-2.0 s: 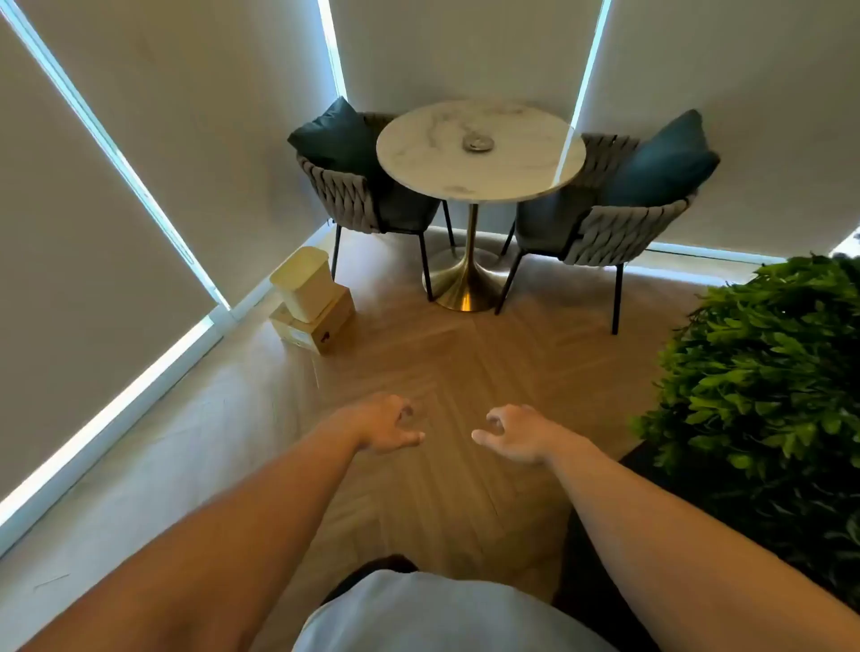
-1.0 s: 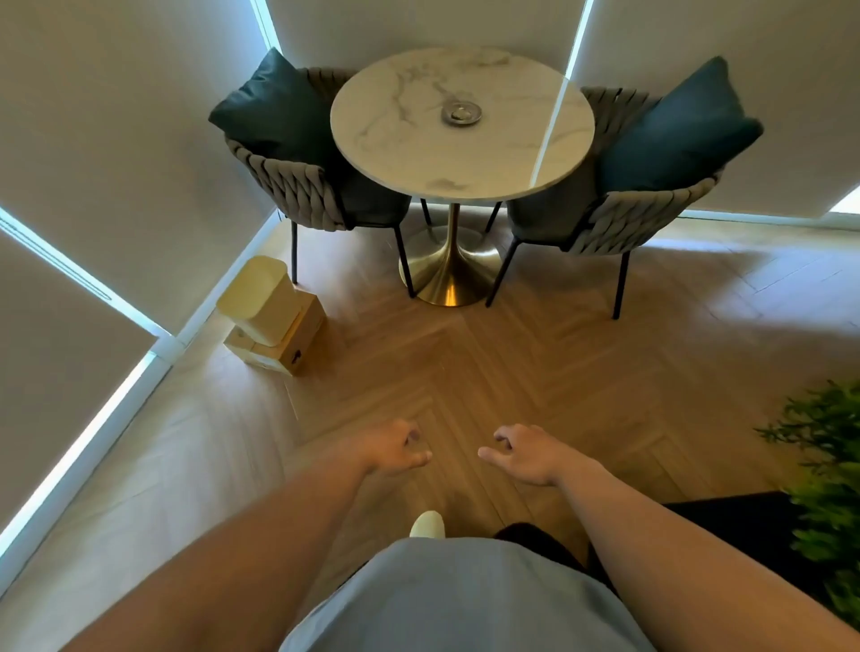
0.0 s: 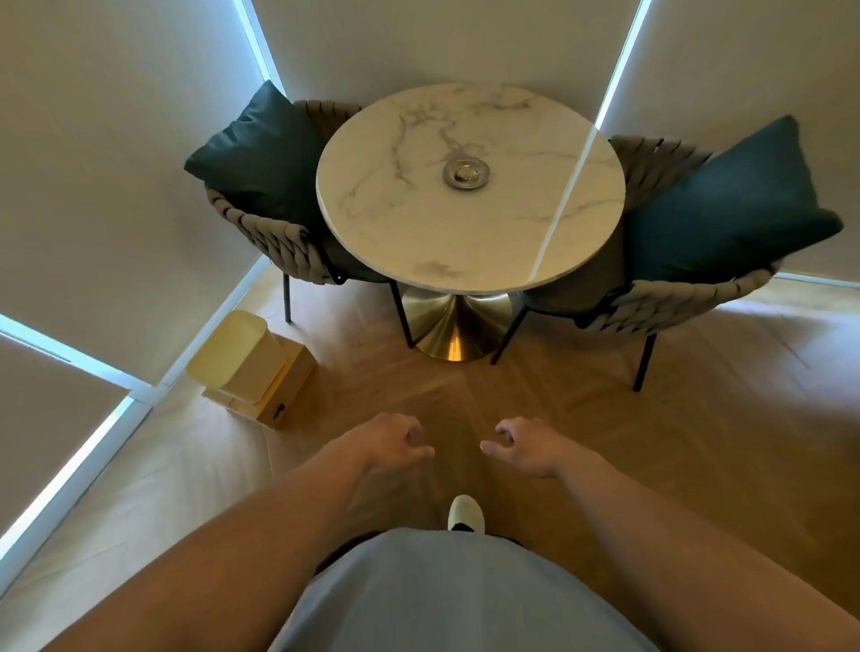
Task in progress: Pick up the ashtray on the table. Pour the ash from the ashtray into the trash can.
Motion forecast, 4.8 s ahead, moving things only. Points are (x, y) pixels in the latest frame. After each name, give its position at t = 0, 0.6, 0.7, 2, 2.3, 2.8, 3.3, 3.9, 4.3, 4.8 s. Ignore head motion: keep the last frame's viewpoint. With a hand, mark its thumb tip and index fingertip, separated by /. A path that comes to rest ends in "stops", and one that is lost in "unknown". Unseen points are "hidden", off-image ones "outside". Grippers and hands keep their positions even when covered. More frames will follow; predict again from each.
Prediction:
round metal ashtray: (466, 172) (466, 172) (466, 172) (466, 172) (466, 171) (466, 172) (463, 171) (452, 184) (436, 211) (413, 231)
left hand: (432, 450)/(420, 433) (447, 325)/(436, 317) (443, 301)/(432, 297) (450, 184)/(442, 153) (456, 188)/(449, 157) (457, 189)/(449, 164) (453, 187)/(443, 163) (439, 203)/(433, 176) (423, 232)/(420, 199) (406, 254)/(397, 221)
right hand: (481, 443)/(495, 423) (484, 325)/(500, 322) (480, 302)/(495, 302) (473, 189)/(491, 163) (473, 195)/(490, 163) (471, 193)/(485, 163) (467, 192)/(481, 161) (456, 208)/(471, 174) (439, 236)/(456, 202) (419, 252)/(431, 216)

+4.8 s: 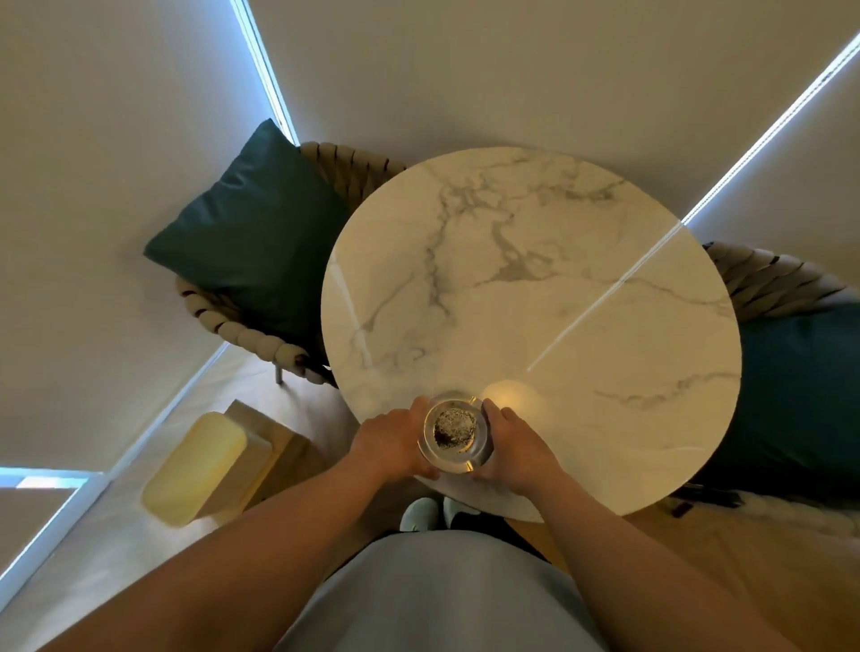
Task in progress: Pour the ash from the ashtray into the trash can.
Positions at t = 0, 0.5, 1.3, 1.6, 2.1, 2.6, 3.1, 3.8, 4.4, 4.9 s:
round metal ashtray: (454, 432) (391, 446) (185, 514) (109, 518) (136, 491) (155, 480) (191, 465) (194, 456) (189, 466) (190, 465)
left hand: (441, 477)/(430, 406) (403, 489)/(363, 428) (210, 558)/(153, 512) (131, 559)/(71, 522) (150, 525)/(95, 493) (153, 514)/(114, 467) (189, 505)/(140, 481) (203, 498)/(148, 479) stops
right hand: (461, 476)/(479, 402) (420, 483)/(401, 405) (233, 531)/(190, 474) (155, 541)/(112, 475) (141, 456)/(153, 455) (167, 446)/(170, 445) (204, 442)/(205, 443) (210, 439)/(207, 438) (214, 453)/(208, 452) (215, 455)/(207, 451)

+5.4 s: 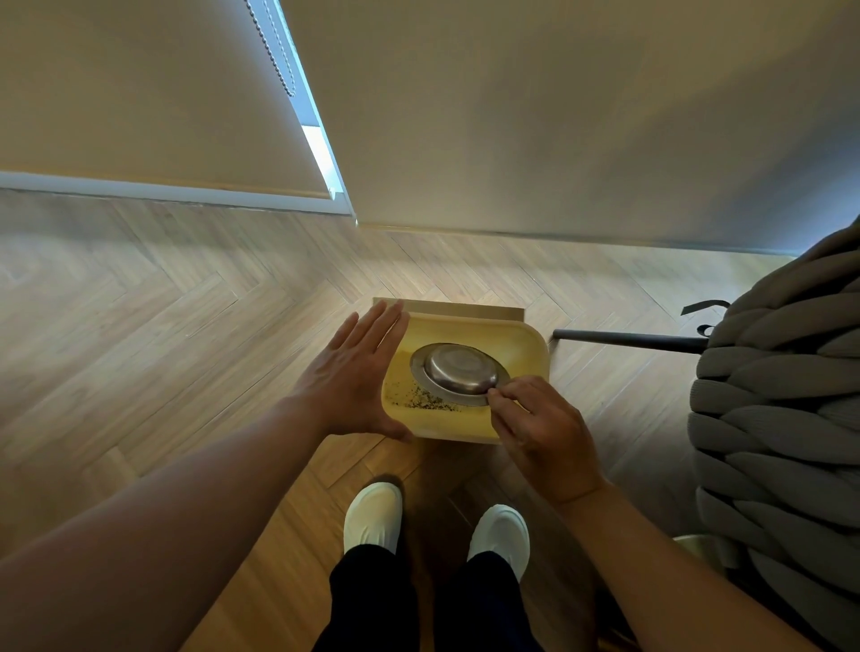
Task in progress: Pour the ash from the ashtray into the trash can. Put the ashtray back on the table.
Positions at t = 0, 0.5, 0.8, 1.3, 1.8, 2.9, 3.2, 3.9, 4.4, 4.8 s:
round metal ashtray: (460, 372) (474, 356) (475, 360) (457, 371) (453, 382) (455, 417) (450, 459) hidden hidden hidden
left hand: (419, 439)/(404, 310) (425, 424)/(403, 315) (429, 425)/(409, 331) (435, 430)/(413, 331) (438, 430)/(418, 336) (443, 511)/(413, 350) (405, 627)/(380, 351) unknown
right hand: (498, 405)/(497, 389) (511, 379)/(511, 368) (513, 380)/(515, 369) (498, 388)/(497, 379) (482, 436)/(492, 340) (506, 462)/(519, 335) (525, 538)/(561, 327) unknown

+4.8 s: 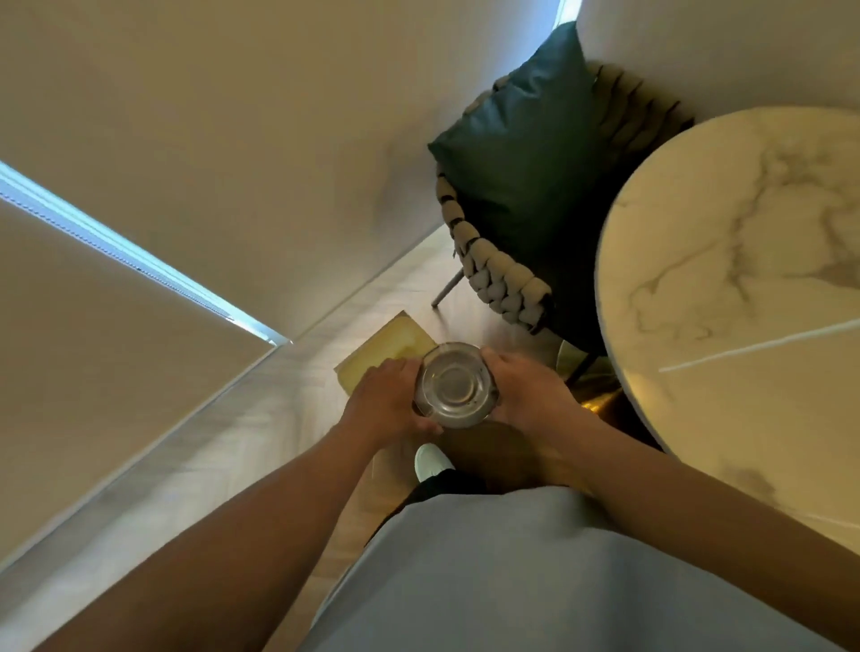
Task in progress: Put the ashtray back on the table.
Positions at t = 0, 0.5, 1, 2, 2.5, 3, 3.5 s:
round metal ashtray: (456, 384) (639, 463) (812, 603) (824, 431) (841, 390) (857, 332) (853, 325)
left hand: (447, 428)/(426, 366) (616, 502)/(621, 432) (774, 647)/(777, 556) (793, 457)/(804, 391) (814, 412)/(815, 351) (818, 350)/(828, 304) (810, 342)/(826, 294)
right hand: (476, 413)/(479, 351) (643, 501)/(681, 427) (828, 651)/outside (826, 469)/outside (843, 437)/outside (858, 373)/outside (858, 367)/outside

